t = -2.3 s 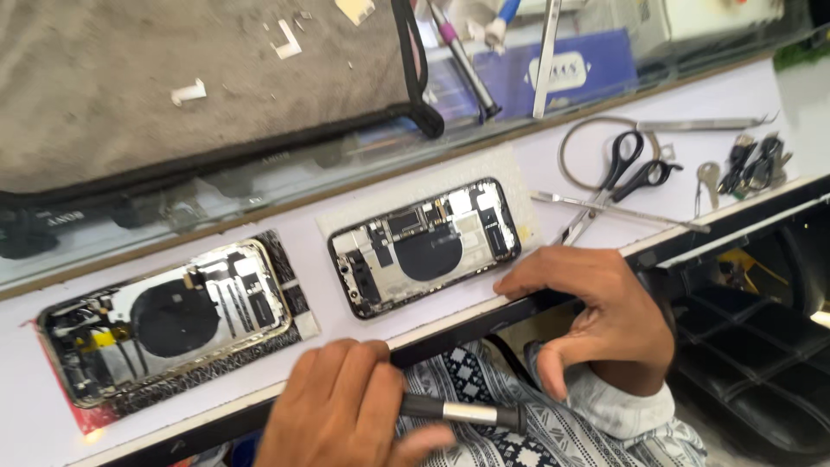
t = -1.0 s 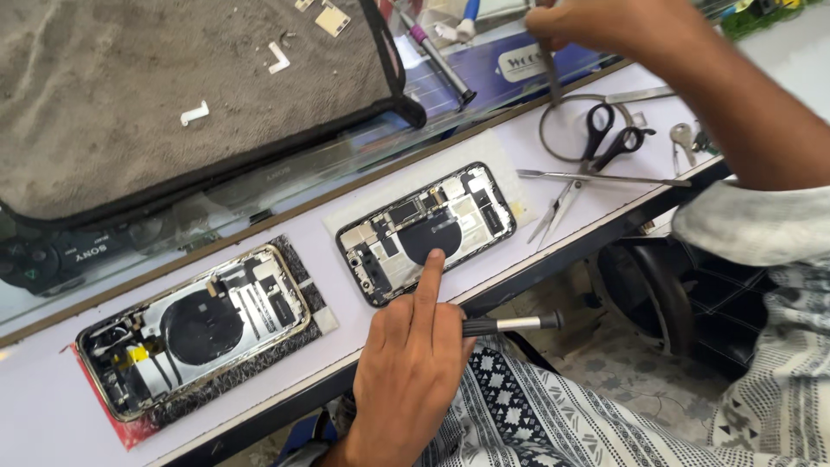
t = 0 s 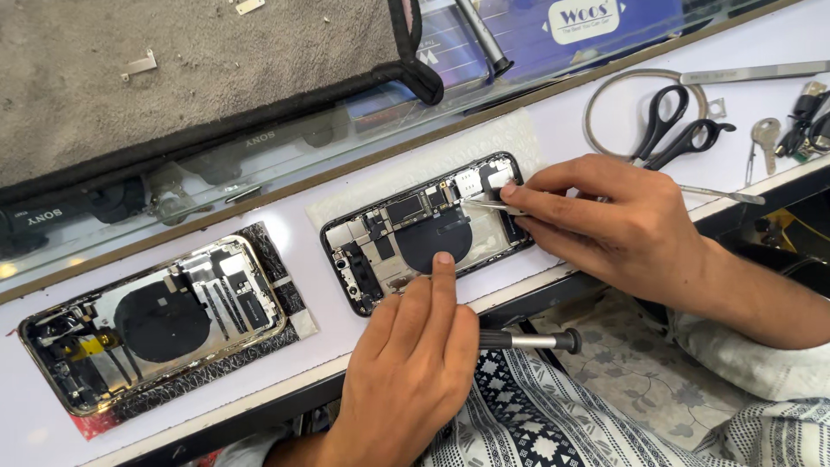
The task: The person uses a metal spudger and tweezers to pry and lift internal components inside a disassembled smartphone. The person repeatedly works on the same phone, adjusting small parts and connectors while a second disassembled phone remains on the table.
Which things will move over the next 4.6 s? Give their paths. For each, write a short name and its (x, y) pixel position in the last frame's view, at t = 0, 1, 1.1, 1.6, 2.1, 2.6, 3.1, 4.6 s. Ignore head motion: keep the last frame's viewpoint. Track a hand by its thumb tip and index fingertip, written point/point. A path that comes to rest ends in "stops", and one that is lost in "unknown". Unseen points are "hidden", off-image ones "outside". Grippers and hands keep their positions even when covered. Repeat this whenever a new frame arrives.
straight metal tweezers: (521, 210) (507, 214) (506, 215) (504, 214) (505, 212) (506, 213) (507, 220) (511, 231)
left hand: (458, 319)/(444, 312) (461, 318)/(440, 320) (462, 317)/(442, 321) (462, 311)/(442, 316) (461, 308)/(446, 310) (461, 309)/(443, 317) (462, 324)/(444, 319) (481, 345)/(457, 313)
right hand: (527, 223)/(505, 190) (527, 235)/(504, 200) (526, 237)/(505, 201) (527, 238)/(503, 201) (525, 244)/(504, 200) (527, 245)/(507, 203) (520, 241)/(503, 204) (528, 247)/(504, 208)

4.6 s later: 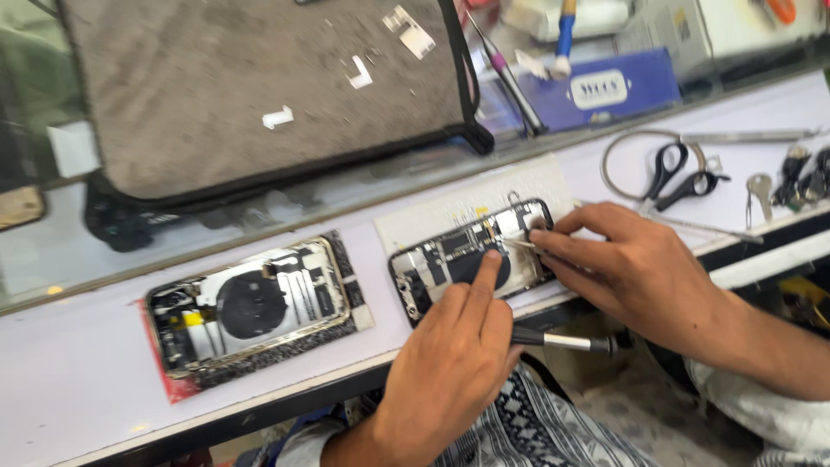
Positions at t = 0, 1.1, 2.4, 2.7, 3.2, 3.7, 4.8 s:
black and silver screwdriver: (542, 339) (549, 337) (530, 328) (549, 332) (554, 360) (562, 352) (564, 354)
straight metal tweezers: (542, 249) (583, 237) (555, 238) (566, 235) (560, 267) (563, 257) (562, 252)
left hand: (513, 357)/(493, 321) (518, 370)/(492, 323) (505, 363)/(476, 311) (520, 364)/(492, 321) (532, 375)/(504, 347) (535, 366)/(510, 338) (541, 370)/(512, 343)
right hand: (556, 271)/(536, 236) (567, 249)/(558, 217) (544, 251)/(530, 218) (574, 249)/(565, 221) (566, 277)/(550, 255) (570, 272)/(553, 248) (574, 263)/(552, 245)

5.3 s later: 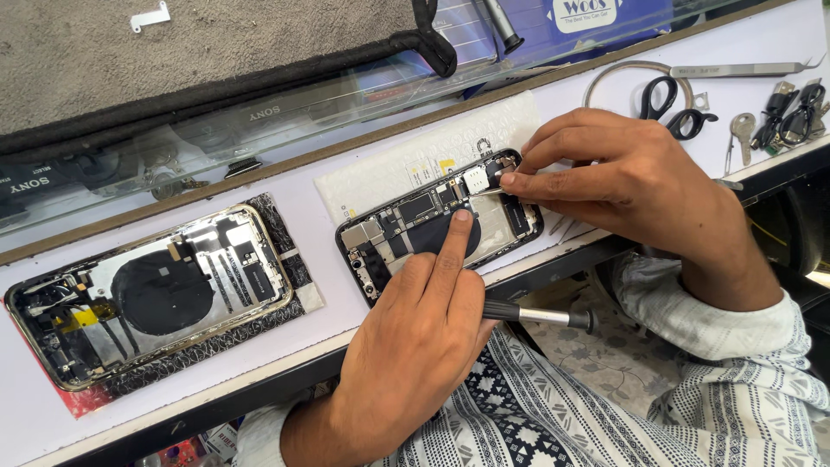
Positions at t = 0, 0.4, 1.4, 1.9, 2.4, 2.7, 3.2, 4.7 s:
black and silver screwdriver: (519, 313) (519, 314) (515, 330) (455, 287) (364, 269) (427, 270) (640, 98) outside
straight metal tweezers: (519, 191) (521, 191) (526, 200) (518, 199) (610, 148) (608, 155) (626, 157) outside
left hand: (488, 331)/(458, 306) (491, 331)/(459, 306) (508, 342)/(464, 293) (436, 292)/(418, 270) (337, 286)/(326, 252) (382, 265)/(371, 231) (545, 112)/(562, 96) unknown
right hand: (533, 209)/(507, 187) (533, 206)/(510, 186) (529, 207)/(513, 187) (525, 202)/(513, 181) (585, 152)/(589, 124) (594, 162)/(599, 136) (583, 190)/(600, 136) outside

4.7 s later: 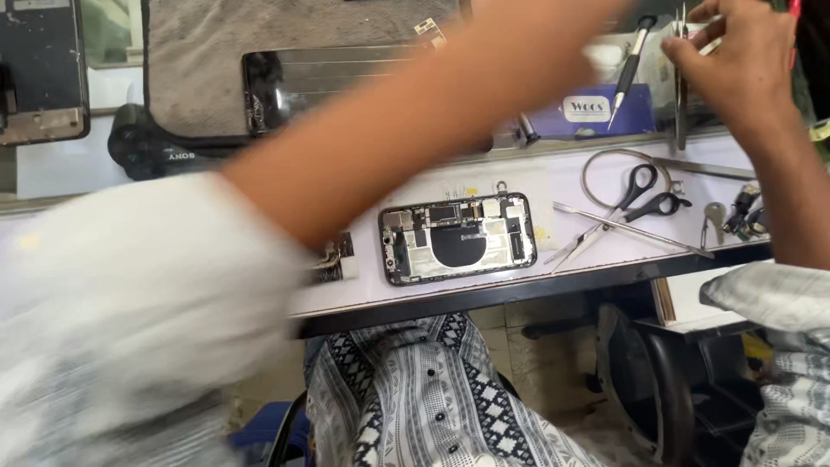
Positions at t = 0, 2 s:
straight metal tweezers: (681, 80) (682, 61)
maroon smartphone with cracked screen: (324, 86) (270, 30)
right hand: (673, 42)/(696, 20) (653, 89)/(683, 90)

